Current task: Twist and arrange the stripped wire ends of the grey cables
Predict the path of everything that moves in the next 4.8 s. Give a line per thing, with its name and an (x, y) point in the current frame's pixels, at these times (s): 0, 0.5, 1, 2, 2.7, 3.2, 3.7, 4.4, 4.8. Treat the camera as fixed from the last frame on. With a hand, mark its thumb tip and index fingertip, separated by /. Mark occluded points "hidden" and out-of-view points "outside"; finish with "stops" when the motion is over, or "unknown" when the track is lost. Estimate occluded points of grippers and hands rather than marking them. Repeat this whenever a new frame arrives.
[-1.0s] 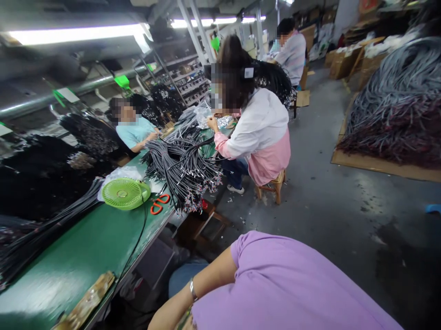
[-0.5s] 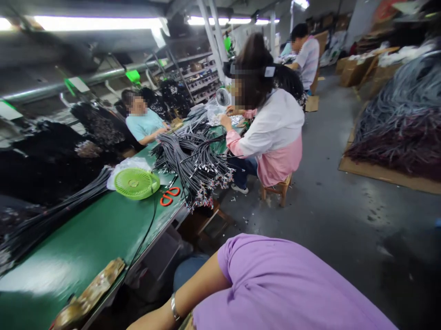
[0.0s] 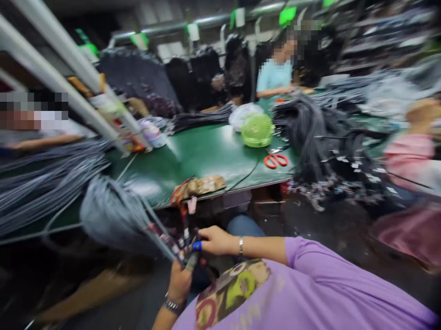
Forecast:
bundle of grey cables: (127, 220) (118, 224) (117, 224) (111, 233) (123, 217) (120, 216) stops
right hand: (194, 250)/(198, 250) (180, 242)/(184, 241) (173, 244)/(184, 241) (178, 249)/(190, 249) (188, 234)/(191, 233) (182, 233)/(187, 234) (183, 231)/(189, 235) stops

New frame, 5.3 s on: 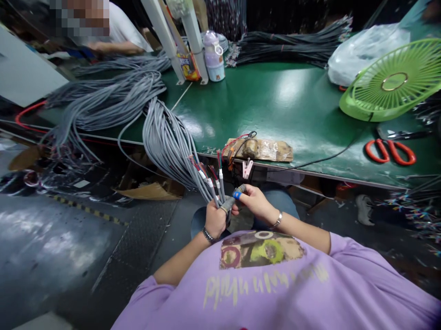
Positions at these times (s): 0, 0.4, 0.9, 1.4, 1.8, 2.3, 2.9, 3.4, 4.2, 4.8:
left hand: (235, 199)/(233, 203) (236, 200)/(235, 204) (240, 201)/(238, 205) (245, 187)/(243, 189) (247, 187)/(244, 189) (243, 190)/(241, 193) (248, 186)/(245, 190) (245, 193)/(243, 196) (240, 192)/(237, 194) (242, 190)/(240, 194)
right hand: (234, 195)/(238, 197) (239, 188)/(241, 193) (252, 180)/(252, 184) (251, 159)/(241, 168) (251, 157)/(243, 167) (251, 160)/(243, 169) (250, 157)/(243, 166) (249, 185)/(246, 190) (246, 189)/(247, 193) (245, 174)/(243, 182)

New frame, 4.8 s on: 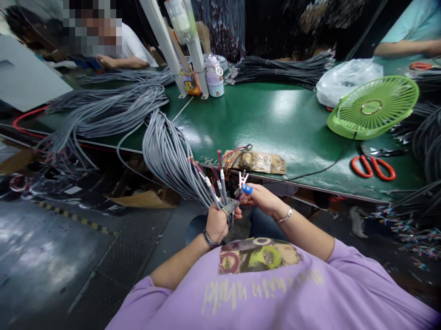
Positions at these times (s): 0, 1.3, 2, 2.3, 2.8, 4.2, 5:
right hand: (240, 186)/(238, 193) (246, 173)/(237, 182) (250, 168)/(238, 179) (245, 172)/(239, 180) (246, 169)/(238, 179) (245, 170)/(239, 178) (252, 170)/(238, 181)

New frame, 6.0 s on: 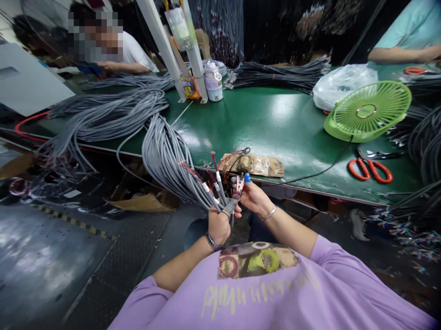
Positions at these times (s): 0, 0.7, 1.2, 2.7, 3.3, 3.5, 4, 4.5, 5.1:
left hand: (236, 201)/(235, 204) (243, 211)/(241, 210) (237, 205)/(236, 207) (241, 198)/(239, 202) (239, 206)/(238, 210) (239, 208)/(238, 211) (241, 209)/(239, 212) (239, 205)/(236, 209) (239, 205)/(236, 207)
right hand: (245, 172)/(237, 182) (237, 206)/(241, 207) (238, 201)/(241, 205) (244, 172)/(236, 182) (245, 201)/(241, 202) (240, 205)/(240, 205) (239, 204)/(242, 205) (242, 195)/(242, 201) (239, 199)/(243, 204)

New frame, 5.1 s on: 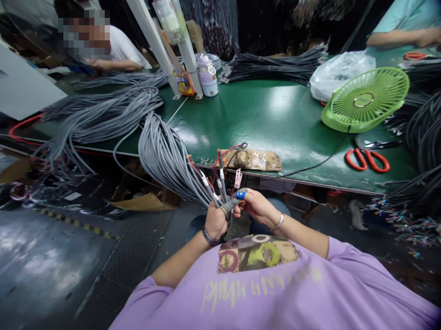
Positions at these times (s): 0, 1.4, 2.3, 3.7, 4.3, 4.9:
right hand: (237, 194)/(241, 199) (243, 165)/(234, 178) (242, 170)/(233, 178) (236, 199)/(239, 201) (234, 201)/(236, 203) (236, 199)/(239, 200)

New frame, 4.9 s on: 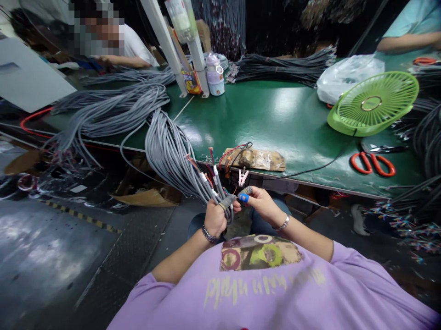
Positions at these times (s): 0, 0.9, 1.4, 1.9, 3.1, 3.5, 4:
left hand: (235, 195)/(235, 200) (240, 188)/(240, 193) (240, 190)/(241, 196) (238, 196)/(238, 197) (239, 193)/(238, 190) (236, 198)/(236, 202) (237, 200)/(235, 203)
right hand: (240, 196)/(243, 198) (248, 167)/(238, 176) (251, 168)/(241, 180) (241, 195)/(246, 199) (251, 167)/(237, 180) (243, 193)/(236, 195) (236, 198)/(239, 199)

